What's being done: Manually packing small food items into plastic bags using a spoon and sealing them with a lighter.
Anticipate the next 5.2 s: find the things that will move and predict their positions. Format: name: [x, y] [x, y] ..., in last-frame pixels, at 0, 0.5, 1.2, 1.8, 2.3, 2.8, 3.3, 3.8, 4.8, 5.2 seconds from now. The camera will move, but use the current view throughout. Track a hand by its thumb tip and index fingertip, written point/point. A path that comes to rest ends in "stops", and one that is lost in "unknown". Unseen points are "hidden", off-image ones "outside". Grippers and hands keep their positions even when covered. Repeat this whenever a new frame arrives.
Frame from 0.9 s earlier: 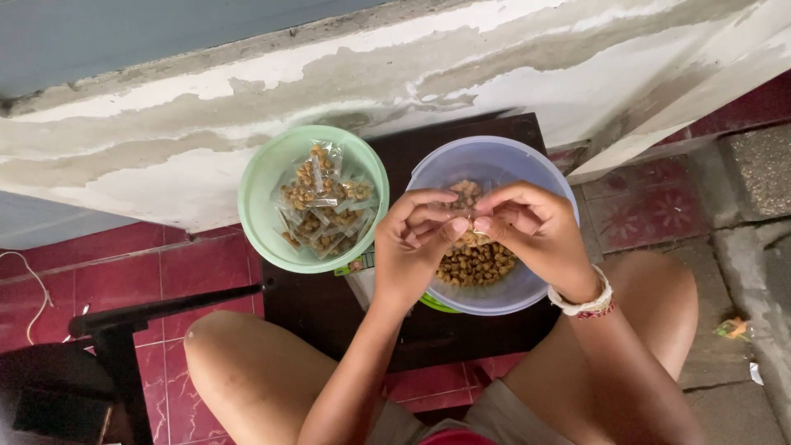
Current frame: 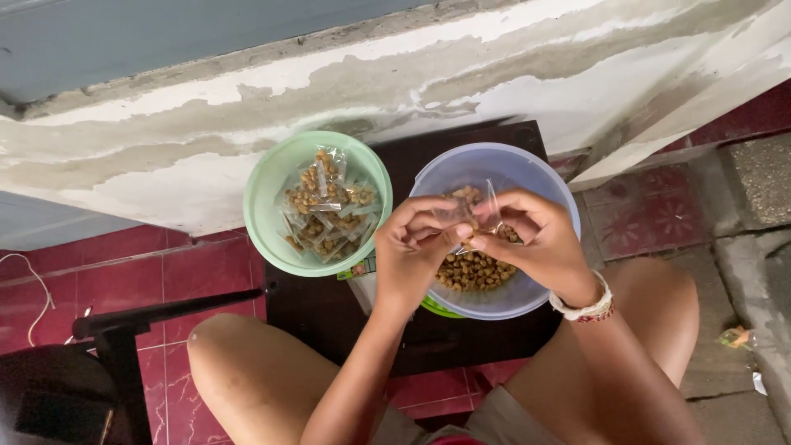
small clear plastic bag of nuts: [476, 220] [475, 222] [475, 226] [485, 233] [488, 248] [485, 244] [489, 243] [497, 251] [490, 253] [460, 244]
left hand: [475, 228]/[456, 206] [472, 221]/[463, 205] [467, 221]/[458, 206] [466, 216]/[470, 205] [464, 221]/[473, 210] [474, 229]/[475, 205] [467, 227]/[470, 202] [476, 238]/[483, 219] [475, 236]/[484, 220] [479, 236]/[468, 219]
right hand: [470, 244]/[472, 211] [475, 232]/[472, 212] [483, 216]/[480, 203] [494, 207]/[496, 196] [504, 216]/[496, 201] [503, 227]/[499, 206] [506, 223]/[503, 201] [512, 228]/[511, 216] [506, 234]/[507, 217] [493, 244]/[502, 233]

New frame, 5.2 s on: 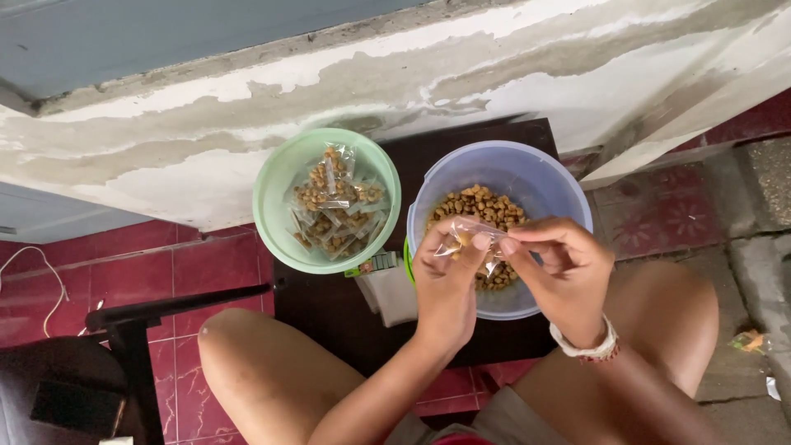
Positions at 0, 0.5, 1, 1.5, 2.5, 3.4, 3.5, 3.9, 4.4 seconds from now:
small clear plastic bag of nuts: [470, 244] [448, 227] [451, 223] [466, 230] [457, 236] [456, 205] stops
small blue metal stapler: hidden hidden hidden [614, 129] hidden [483, 210] [482, 210] [480, 207] [476, 207]
left hand: [489, 236]/[478, 218] [465, 223]/[468, 225] [475, 227]/[449, 196] [491, 235]/[464, 190] [489, 232]/[463, 180] [469, 220]/[444, 184] stops
right hand: [503, 244]/[513, 233] [596, 145]/[593, 140] [540, 174]/[556, 169] [620, 139]/[635, 109] [460, 199]/[490, 230] [474, 172]/[471, 212] [469, 175]/[467, 212] [469, 173]/[466, 215] [468, 181]/[468, 207]

